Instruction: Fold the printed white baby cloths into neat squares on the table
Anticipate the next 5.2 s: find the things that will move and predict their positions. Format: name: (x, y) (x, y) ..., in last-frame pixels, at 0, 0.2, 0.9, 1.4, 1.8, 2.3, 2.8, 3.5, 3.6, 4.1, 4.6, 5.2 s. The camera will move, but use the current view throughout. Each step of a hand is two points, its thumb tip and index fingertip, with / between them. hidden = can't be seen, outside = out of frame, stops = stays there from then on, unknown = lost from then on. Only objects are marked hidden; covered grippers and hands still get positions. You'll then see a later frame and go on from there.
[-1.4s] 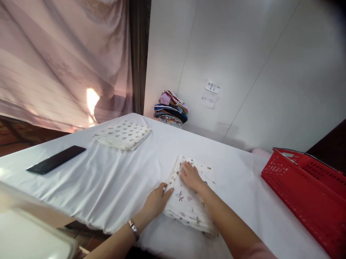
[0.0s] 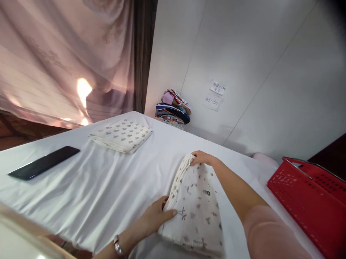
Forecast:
white baby cloth with mixed small prints: (195, 206) (189, 190) (172, 176) (172, 176) (172, 177) (171, 176) (171, 179) stops
left hand: (175, 211)/(173, 201) (172, 188)/(168, 186) (145, 202)/(153, 195) (157, 198)/(158, 194) (159, 195)/(159, 196) (164, 190)/(162, 194) (159, 199)/(157, 201) (158, 192)/(158, 197) (154, 184)/(156, 186) (150, 167)/(145, 169) (147, 170)/(144, 175) (150, 173)/(144, 185)
right hand: (191, 165)/(189, 162) (201, 151)/(200, 146) (203, 194)/(196, 187) (199, 194)/(195, 188) (200, 192)/(195, 190) (196, 188)/(191, 187) (196, 200)/(190, 193) (188, 185)/(185, 179) (178, 189)/(178, 178) stops

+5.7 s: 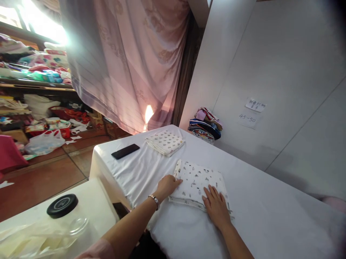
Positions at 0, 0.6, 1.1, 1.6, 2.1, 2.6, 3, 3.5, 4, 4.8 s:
left hand: (181, 179)/(174, 188) (183, 171)/(177, 175) (179, 164)/(177, 169) (179, 163)/(178, 166) (181, 163)/(179, 165) (180, 163)/(177, 167) (179, 169)/(178, 170) (178, 168)/(177, 170) (176, 172)/(177, 170) (180, 179)/(181, 174)
right hand: (203, 197)/(204, 189) (204, 198)/(204, 189) (204, 198)/(204, 189) (204, 197)/(204, 189) (212, 190)/(210, 185) (220, 189)/(220, 183) (221, 189)/(221, 184) (221, 189)/(221, 184) (221, 189)/(221, 184) (209, 191)/(210, 184)

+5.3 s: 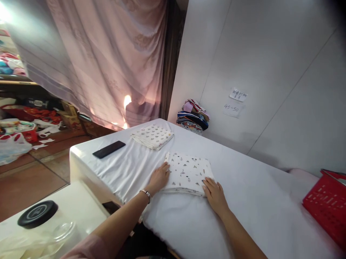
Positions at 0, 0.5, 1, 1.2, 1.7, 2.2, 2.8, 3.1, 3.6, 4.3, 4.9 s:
white baby cloth with mixed small prints: (187, 173) (188, 175) (202, 186) (200, 185) (201, 183) (201, 188) (204, 192) (205, 194) (196, 189) (189, 187) (187, 188)
left hand: (168, 172)/(170, 167) (167, 176)/(164, 167) (184, 176)/(185, 171) (185, 179)/(186, 172) (184, 172)/(183, 167) (184, 178)/(182, 173) (194, 196)/(195, 185) (191, 186)/(188, 175) (183, 175)/(182, 170) (183, 182)/(183, 172) (177, 173)/(176, 167)
right hand: (204, 188)/(202, 181) (213, 187)/(214, 178) (203, 185)/(203, 176) (193, 199)/(192, 188) (200, 204)/(197, 194) (219, 198)/(222, 187) (207, 202)/(207, 191) (219, 204)/(223, 195) (212, 201)/(218, 189) (195, 179)/(200, 171) (204, 183)/(208, 176)

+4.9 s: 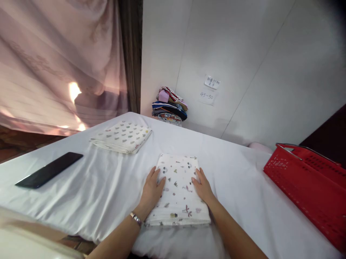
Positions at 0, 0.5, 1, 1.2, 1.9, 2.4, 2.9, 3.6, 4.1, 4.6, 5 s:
white baby cloth with mixed small prints: (177, 189) (178, 190) (179, 191) (180, 193) (205, 144) (180, 176) (182, 176) (181, 173) (189, 176) stops
left hand: (164, 177)/(161, 170) (160, 175)/(155, 167) (159, 177)/(156, 168) (159, 179)/(157, 169) (160, 176)/(162, 174) (147, 167)/(149, 164) (153, 174)/(157, 169) (156, 171)/(156, 171) (175, 191)/(175, 189) (181, 191)/(183, 190) (181, 192)/(183, 190)
right hand: (193, 178)/(196, 169) (200, 182)/(204, 178) (196, 180)/(190, 184) (196, 181)/(188, 188) (201, 149)/(195, 133) (187, 210)/(176, 192) (200, 217)/(191, 198) (204, 206)/(196, 192) (217, 202)/(211, 186) (212, 192)/(207, 189) (211, 198)/(206, 193)

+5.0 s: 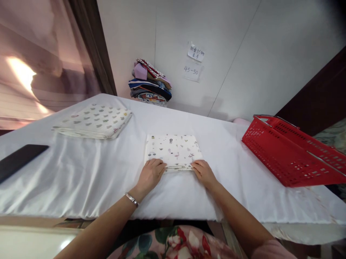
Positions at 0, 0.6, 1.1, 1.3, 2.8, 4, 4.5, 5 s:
left hand: (165, 168)/(167, 166) (170, 164)/(170, 161) (173, 178)/(175, 162) (173, 171)/(173, 162) (154, 159)/(148, 151) (170, 170)/(172, 169) (172, 169)/(172, 170) (172, 167)/(171, 169)
right hand: (194, 168)/(189, 165) (194, 170)/(189, 166) (177, 154)/(176, 145) (178, 155)/(179, 148) (196, 157)/(195, 150) (187, 170)/(182, 168) (186, 169)/(182, 168) (186, 166)/(183, 169)

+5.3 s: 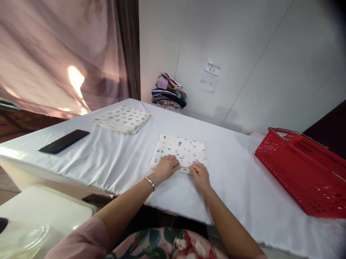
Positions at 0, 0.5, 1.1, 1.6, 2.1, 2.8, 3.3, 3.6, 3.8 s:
white baby cloth with mixed small prints: (180, 153) (179, 153) (181, 157) (182, 157) (182, 157) (181, 156) (183, 158) stops
left hand: (180, 166)/(178, 167) (177, 169)/(176, 172) (168, 159)/(167, 152) (167, 160)/(167, 153) (168, 152)/(165, 145) (168, 153)/(165, 146) (168, 153)/(165, 146) (167, 152)/(164, 145) (163, 151)/(159, 144)
right hand: (192, 167)/(189, 170) (191, 168)/(188, 168) (177, 175)/(176, 163) (191, 156)/(193, 150) (191, 156)/(193, 150) (179, 146)/(181, 139) (183, 145)/(184, 140) (186, 144)/(189, 141) (185, 145)/(190, 144)

